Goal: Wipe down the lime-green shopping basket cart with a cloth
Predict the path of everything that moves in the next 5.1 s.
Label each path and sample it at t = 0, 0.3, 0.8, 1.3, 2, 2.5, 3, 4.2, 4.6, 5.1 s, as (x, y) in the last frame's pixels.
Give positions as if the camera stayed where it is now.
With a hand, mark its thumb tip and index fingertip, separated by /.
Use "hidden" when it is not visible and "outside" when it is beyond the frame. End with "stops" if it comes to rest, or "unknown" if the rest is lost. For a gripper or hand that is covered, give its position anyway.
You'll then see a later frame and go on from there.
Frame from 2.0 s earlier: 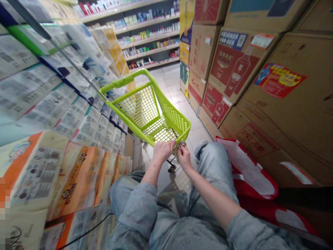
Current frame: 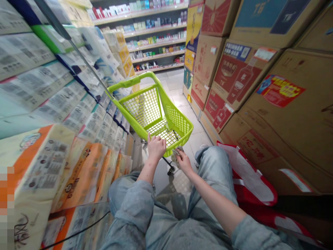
small grey cloth: (177, 155) (177, 152) (175, 157) (175, 158) (177, 157) (191, 129) (176, 141) (173, 144) (180, 142) (185, 140)
right hand: (177, 154)/(174, 149) (179, 153)/(176, 147) (176, 158)/(172, 152) (177, 162)/(172, 155) (181, 159)/(176, 154) (188, 135)/(186, 128) (172, 147)/(169, 143) (172, 139)/(173, 147) (178, 138)/(180, 146) (184, 136)/(186, 145)

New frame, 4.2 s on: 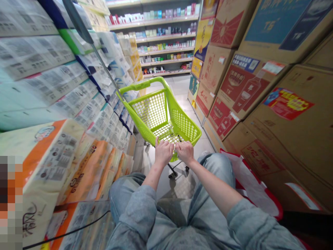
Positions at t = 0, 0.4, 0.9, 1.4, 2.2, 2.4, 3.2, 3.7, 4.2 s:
lime-green shopping basket cart: (163, 122) (164, 122) (159, 123) (156, 124) (154, 124) (153, 124) stops
small grey cloth: (177, 147) (185, 146) (190, 145) (183, 148) (180, 141) (182, 140) (190, 142) (191, 146) (191, 150)
left hand: (173, 145)/(173, 150) (176, 145)/(175, 146) (170, 141)/(169, 144) (172, 141)/(170, 144) (174, 139)/(172, 142) (176, 140)/(173, 142) (169, 139)/(166, 141) stops
right hand: (177, 143)/(177, 150) (184, 142)/(185, 150) (189, 141)/(191, 150) (182, 151)/(180, 149) (181, 139)/(181, 143) (182, 138)/(182, 142) (188, 133)/(189, 139) unknown

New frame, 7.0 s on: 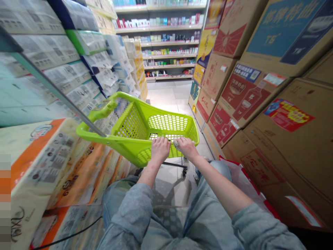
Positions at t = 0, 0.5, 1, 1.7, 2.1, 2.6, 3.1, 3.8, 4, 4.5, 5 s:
lime-green shopping basket cart: (147, 131) (153, 133) (161, 134) (161, 134) (160, 133) (157, 131) stops
small grey cloth: (177, 144) (186, 142) (193, 139) (197, 138) (197, 137) (196, 136) (189, 134) (169, 135) (156, 136) (157, 138) (176, 137)
left hand: (170, 143)/(167, 144) (165, 144)/(164, 140) (157, 142)/(154, 142) (161, 142)/(158, 141) (152, 141)/(147, 141) (137, 141)/(135, 133) (139, 135)/(122, 125) (148, 137)/(123, 125) (148, 137)/(124, 125) (147, 138)/(125, 125) (147, 146)/(144, 135)
right hand: (178, 143)/(178, 143) (187, 142)/(187, 142) (193, 139)/(194, 139) (197, 137)/(198, 136) (196, 136)/(198, 135) (196, 135)/(197, 134) (186, 134)/(188, 133) (167, 135)/(169, 134) (156, 137)/(158, 135) (158, 139)/(158, 134) (175, 136)/(176, 134)

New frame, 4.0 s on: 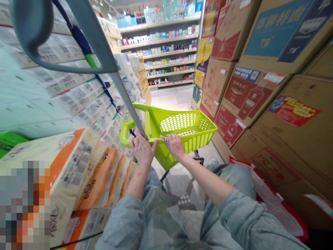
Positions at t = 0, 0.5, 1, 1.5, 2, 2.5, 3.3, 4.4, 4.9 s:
small grey cloth: (165, 140) (166, 141) (183, 139) (179, 140) (184, 143) (167, 142) (195, 139) (187, 147) (189, 144)
left hand: (158, 140)/(136, 130) (157, 141)/(137, 131) (158, 149)/(154, 138) (161, 143)/(162, 138) (158, 145)/(161, 139) (163, 141)/(162, 139) (162, 141)/(161, 137) (165, 141)/(165, 137) (165, 141)/(165, 137)
right hand: (165, 140)/(167, 139) (166, 142)/(166, 138) (182, 138)/(183, 136) (176, 139)/(178, 137) (185, 141)/(183, 137) (168, 142)/(167, 137) (196, 136)/(194, 131) (188, 144)/(190, 144) (190, 140)/(191, 141)

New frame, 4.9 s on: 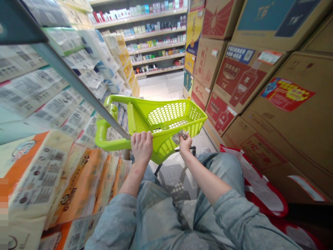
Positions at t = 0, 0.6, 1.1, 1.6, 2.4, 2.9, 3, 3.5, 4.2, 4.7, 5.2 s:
small grey cloth: (180, 137) (187, 134) (173, 146) (172, 146) (171, 146) (168, 149) (169, 151) (167, 157) (166, 154) (168, 144) (176, 134)
right hand: (181, 133)/(182, 134) (187, 133)/(188, 132) (174, 142)/(174, 144) (173, 145)/(172, 142) (173, 144)/(171, 144) (170, 148)/(166, 148) (171, 150)/(168, 150) (168, 155)/(165, 154) (167, 151)/(162, 151) (166, 145)/(163, 145) (176, 133)/(173, 132)

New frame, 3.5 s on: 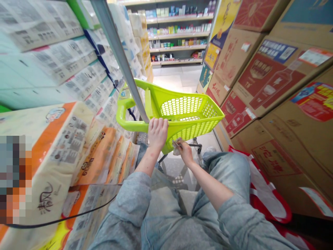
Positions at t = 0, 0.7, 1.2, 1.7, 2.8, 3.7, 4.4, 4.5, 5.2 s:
small grey cloth: (177, 146) (177, 143) (180, 133) (191, 125) (193, 126) (180, 128) (172, 129) (173, 129) (156, 126)
left hand: (168, 125)/(168, 121) (167, 125)/(167, 121) (168, 125)/(168, 121) (167, 125)/(168, 121) (168, 125)/(168, 121) (167, 126)/(168, 121) (152, 126)/(153, 119) (147, 123)/(144, 116) (145, 120)/(146, 121)
right hand: (178, 144)/(175, 143) (179, 140)/(174, 139) (179, 134)/(176, 134) (193, 123)/(189, 123) (195, 122)/(192, 120) (180, 125)/(178, 121) (171, 127)/(168, 122) (172, 127)/(168, 122) (159, 129)/(152, 120)

